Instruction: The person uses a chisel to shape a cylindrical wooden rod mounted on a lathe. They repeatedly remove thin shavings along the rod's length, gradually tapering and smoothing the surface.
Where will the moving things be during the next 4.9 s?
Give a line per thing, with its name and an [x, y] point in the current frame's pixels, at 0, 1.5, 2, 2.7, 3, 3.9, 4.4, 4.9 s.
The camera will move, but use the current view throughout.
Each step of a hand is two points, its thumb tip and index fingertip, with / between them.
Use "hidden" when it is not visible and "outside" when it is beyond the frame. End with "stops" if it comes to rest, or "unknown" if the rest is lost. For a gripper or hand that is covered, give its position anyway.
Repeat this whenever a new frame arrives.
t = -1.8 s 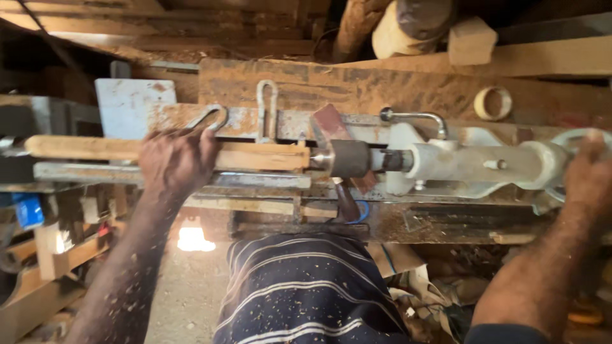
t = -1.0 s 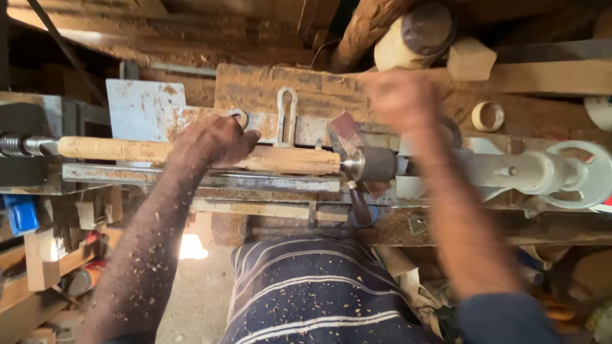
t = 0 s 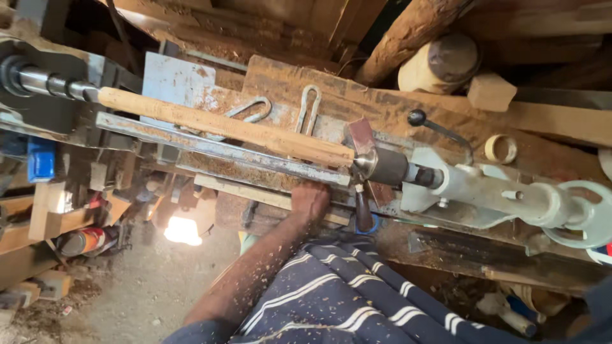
flat-tipped chisel: hidden [257, 192] [256, 188] [257, 184] [251, 180] [248, 181] [221, 169] [233, 175]
left hand: [321, 200]/[322, 196] [258, 167]/[274, 174] [255, 158]/[267, 171] [256, 157]/[265, 172] [249, 152]/[260, 166] [248, 153]/[251, 171] [216, 141]/[221, 158] [230, 146]/[234, 163]
right hand: [353, 122]/[364, 93] [246, 215]/[261, 189] [251, 209]/[261, 185] [249, 207]/[261, 184] [245, 204]/[256, 180] [240, 205]/[253, 182] [215, 193]/[228, 169] [228, 198]/[240, 175]

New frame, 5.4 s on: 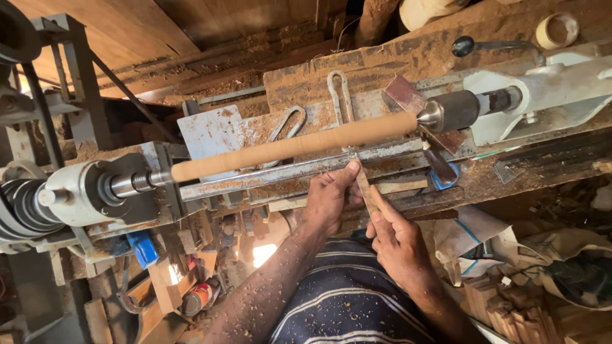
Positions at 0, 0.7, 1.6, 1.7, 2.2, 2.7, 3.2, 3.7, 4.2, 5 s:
flat-tipped chisel: [366, 192] [362, 191] [367, 189] [366, 189] [363, 190] [353, 190] [367, 189] [381, 187] [380, 186] [387, 183]
left hand: [352, 165]/[360, 180] [347, 166]/[355, 180] [347, 164]/[357, 178] [345, 165]/[355, 178] [349, 164]/[355, 178] [335, 165]/[342, 178] [355, 166]/[361, 179] [366, 163]/[374, 176] [365, 162]/[372, 175] [370, 162]/[378, 176]
right hand: [375, 215]/[370, 191] [372, 215]/[368, 189] [378, 211]/[371, 184] [377, 211]/[370, 183] [371, 215]/[367, 190] [364, 213]/[359, 189] [377, 217]/[373, 192] [390, 211]/[387, 185] [389, 209]/[384, 183] [400, 207]/[393, 181]

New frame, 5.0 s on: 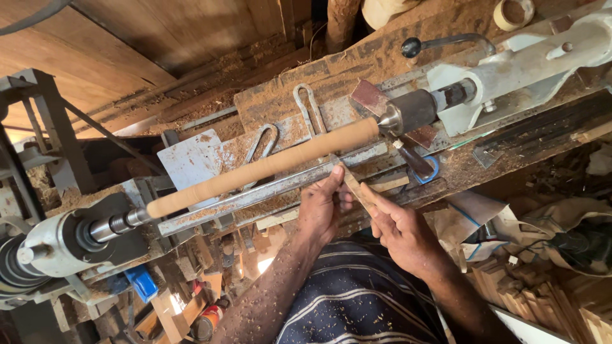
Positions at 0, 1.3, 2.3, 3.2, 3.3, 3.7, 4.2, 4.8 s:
flat-tipped chisel: [357, 188] [375, 186] [380, 184] [374, 184] [375, 183] [417, 174] hidden hidden
round-nosed steel chisel: [430, 206] [430, 206] [430, 206] hidden hidden hidden [378, 191] [366, 184]
left hand: [338, 170]/[348, 183] [362, 162]/[370, 175] [366, 157]/[375, 169] [362, 160]/[371, 173] [371, 169]/[379, 178] [426, 254]/[439, 245] [376, 168]/[385, 177] [361, 165]/[376, 171]
right hand: [371, 211]/[362, 186] [386, 209]/[383, 184] [391, 204]/[388, 178] [393, 206]/[386, 179] [400, 208]/[396, 182] [430, 208]/[415, 198] [395, 208]/[392, 181] [387, 203]/[378, 178]

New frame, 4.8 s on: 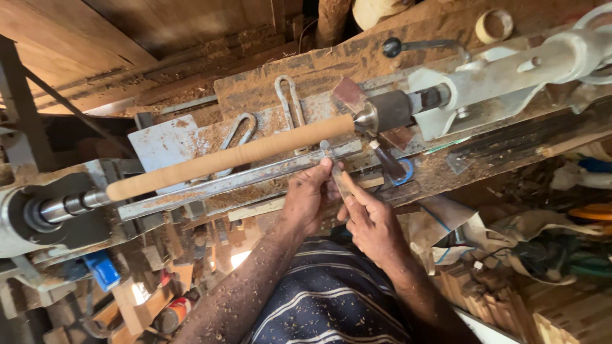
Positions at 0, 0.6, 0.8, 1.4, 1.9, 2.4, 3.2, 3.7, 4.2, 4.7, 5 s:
round-nosed steel chisel: [340, 183] [368, 169] [371, 167] [371, 164] [358, 172] [347, 175] [367, 174] [359, 174] [333, 181] [350, 177] [365, 173]
left hand: [328, 161]/[343, 168] [358, 149]/[370, 160] [361, 146]/[374, 157] [362, 143]/[374, 154] [346, 150]/[359, 161] [333, 154]/[347, 164] [352, 153]/[365, 165] [346, 155]/[359, 168] [315, 161]/[329, 172] [332, 159]/[345, 170] [349, 154]/[360, 168]
right hand: [348, 200]/[343, 175] [378, 187]/[373, 165] [381, 184]/[376, 162] [381, 180]/[376, 157] [367, 188]/[361, 165] [354, 192]/[349, 168] [371, 191]/[368, 167] [365, 194]/[360, 170] [338, 201]/[333, 178] [352, 198]/[348, 174] [368, 194]/[366, 169]

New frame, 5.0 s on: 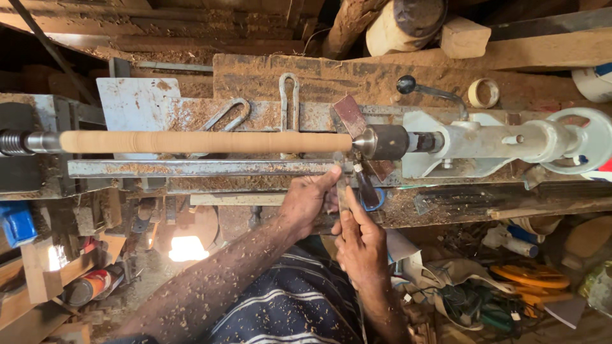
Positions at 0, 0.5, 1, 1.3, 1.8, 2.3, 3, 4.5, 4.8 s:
round-nosed steel chisel: [342, 193] [346, 192] [322, 192] [307, 193] [288, 191] [275, 191] [239, 189] [165, 178] [141, 179]
left hand: [336, 170]/[342, 188] [342, 170]/[347, 189] [315, 170]/[323, 188] [299, 168]/[309, 184] [278, 166]/[288, 182] [263, 165]/[275, 181] [225, 164]/[238, 180] [148, 154]/[166, 170] [123, 155]/[139, 173]
right hand: [343, 216]/[347, 190] [346, 214]/[352, 188] [325, 215]/[325, 189] [309, 214]/[309, 189] [292, 213]/[292, 187] [277, 212]/[279, 185] [241, 211]/[243, 183] [164, 200]/[169, 173] [141, 201]/[146, 174]

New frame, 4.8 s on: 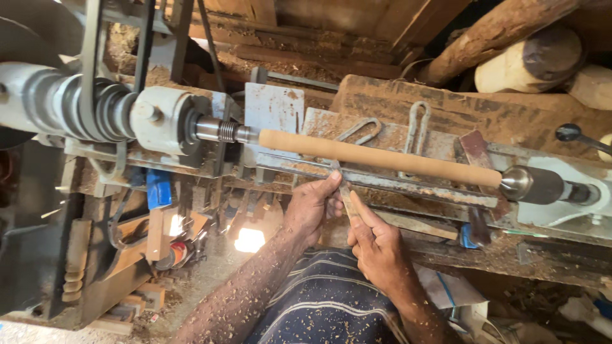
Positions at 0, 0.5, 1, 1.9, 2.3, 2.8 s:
round-nosed steel chisel: [348, 200] [316, 194] [301, 190] [277, 186] [277, 185] [294, 190]
left hand: [335, 175]/[342, 192] [303, 169]/[309, 186] [283, 164]/[291, 182] [257, 159]/[265, 176] [256, 159]/[266, 175] [273, 163]/[282, 178]
right hand: [353, 221]/[350, 195] [323, 213]/[321, 189] [304, 207]/[302, 184] [280, 199]/[278, 175] [280, 197]/[278, 173] [298, 204]/[295, 179]

